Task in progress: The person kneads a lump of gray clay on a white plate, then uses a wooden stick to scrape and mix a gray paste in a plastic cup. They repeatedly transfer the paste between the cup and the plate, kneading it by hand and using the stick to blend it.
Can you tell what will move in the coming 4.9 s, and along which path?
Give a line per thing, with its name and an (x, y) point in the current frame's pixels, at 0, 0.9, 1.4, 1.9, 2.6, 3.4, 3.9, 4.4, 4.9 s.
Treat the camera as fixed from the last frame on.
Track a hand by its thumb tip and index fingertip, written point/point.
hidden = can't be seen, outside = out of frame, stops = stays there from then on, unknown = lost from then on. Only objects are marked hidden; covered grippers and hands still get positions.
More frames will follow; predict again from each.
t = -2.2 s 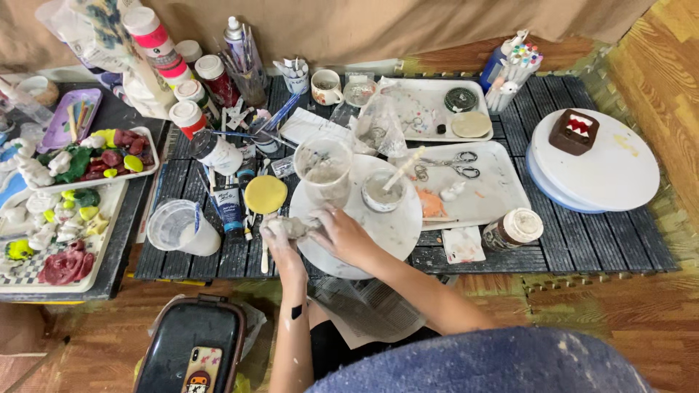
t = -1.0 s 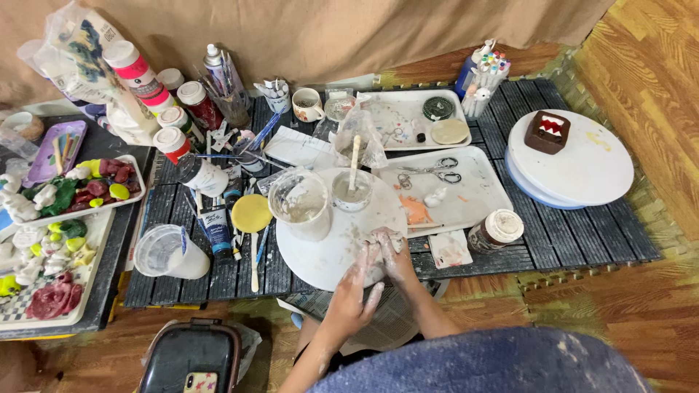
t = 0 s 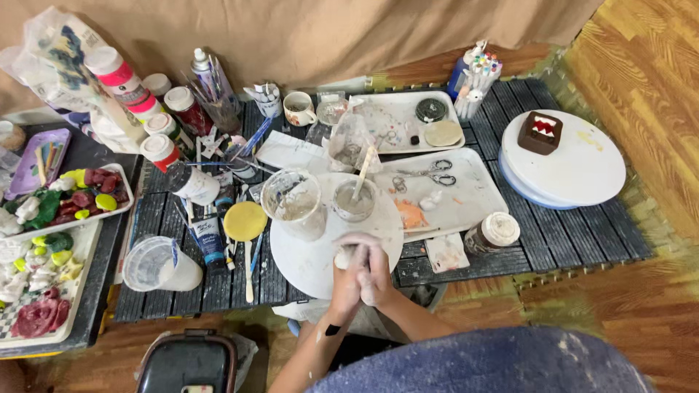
lump of gray clay: (352, 260) (354, 249) (363, 258) (364, 260) (328, 273) (253, 222) hidden hidden hidden
left hand: (362, 251)/(369, 253) (323, 239)/(358, 227) (329, 262)/(346, 241) (329, 262)/(342, 241) (337, 269)/(330, 255) (251, 220)/(252, 211) (289, 203)/(292, 194) (260, 206)/(279, 188) (334, 233)/(300, 206)
right hand: (357, 272)/(351, 234) (351, 238)/(351, 246) (350, 251)/(364, 230) (348, 254)/(362, 250) (333, 298)/(337, 278) (383, 181)/(393, 163) (376, 169)/(379, 167) (379, 181)/(385, 175) (405, 184)/(413, 171)

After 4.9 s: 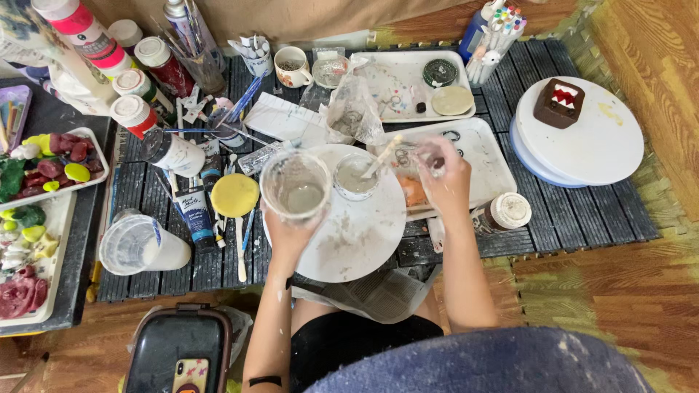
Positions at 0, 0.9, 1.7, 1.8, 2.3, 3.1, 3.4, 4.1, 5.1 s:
large clear plastic cup of gray paste: (296, 190) (319, 216) (312, 244) (311, 246) (312, 243) (312, 236) (311, 238) (317, 244) (314, 236)
wooden stirring stick: (381, 157) (381, 157) (381, 157) (381, 157) (381, 157) (369, 148) (366, 139) (366, 139) (369, 153)
left hand: (331, 207)/(294, 175) (347, 242)/(331, 214) (344, 264)/(318, 219) (335, 267)/(309, 222) (337, 264)/(311, 227) (340, 259)/(314, 223) (338, 258)/(310, 221) (344, 264)/(322, 229) (344, 265)/(325, 226)
right hand: (414, 155)/(424, 140) (375, 168)/(374, 157) (308, 174)/(297, 154) (298, 192)/(278, 170) (294, 192)/(281, 181) (383, 129)/(383, 123) (330, 164)/(330, 151) (291, 198)/(280, 181) (378, 142)/(374, 141)

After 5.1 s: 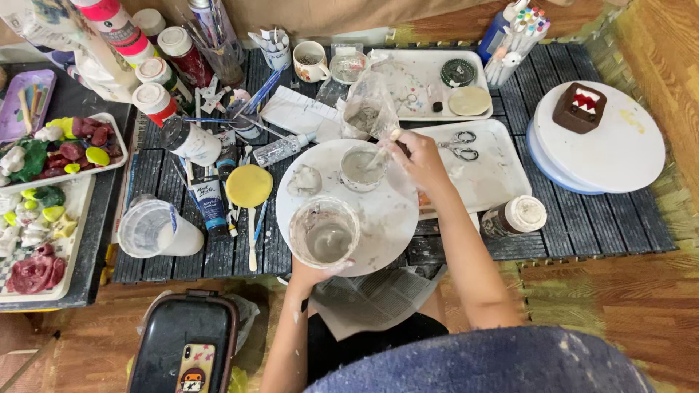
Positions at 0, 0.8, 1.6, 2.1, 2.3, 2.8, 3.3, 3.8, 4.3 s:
large clear plastic cup of gray paste: (324, 234) (347, 251) (370, 231) (375, 234) (375, 232) (373, 233) (379, 237) (376, 232) (382, 231)
wooden stirring stick: (381, 152) (355, 251) (378, 236) (380, 241) (379, 238) (381, 236) (386, 240) (392, 244) (393, 240)
left hand: (351, 263)/(333, 224) (351, 248)/(332, 214) (363, 245)/(351, 198) (368, 245)/(358, 206) (368, 246)/(357, 201) (366, 246)/(354, 199) (367, 246)/(360, 202) (369, 243)/(356, 198) (373, 245)/(359, 207)
right hand: (389, 141)/(385, 140) (383, 267)/(382, 254) (384, 247)/(386, 240) (392, 253)/(389, 242) (392, 248)/(394, 242) (389, 239)/(386, 237) (391, 242)/(392, 230) (400, 253)/(402, 246) (401, 249)/(396, 238)

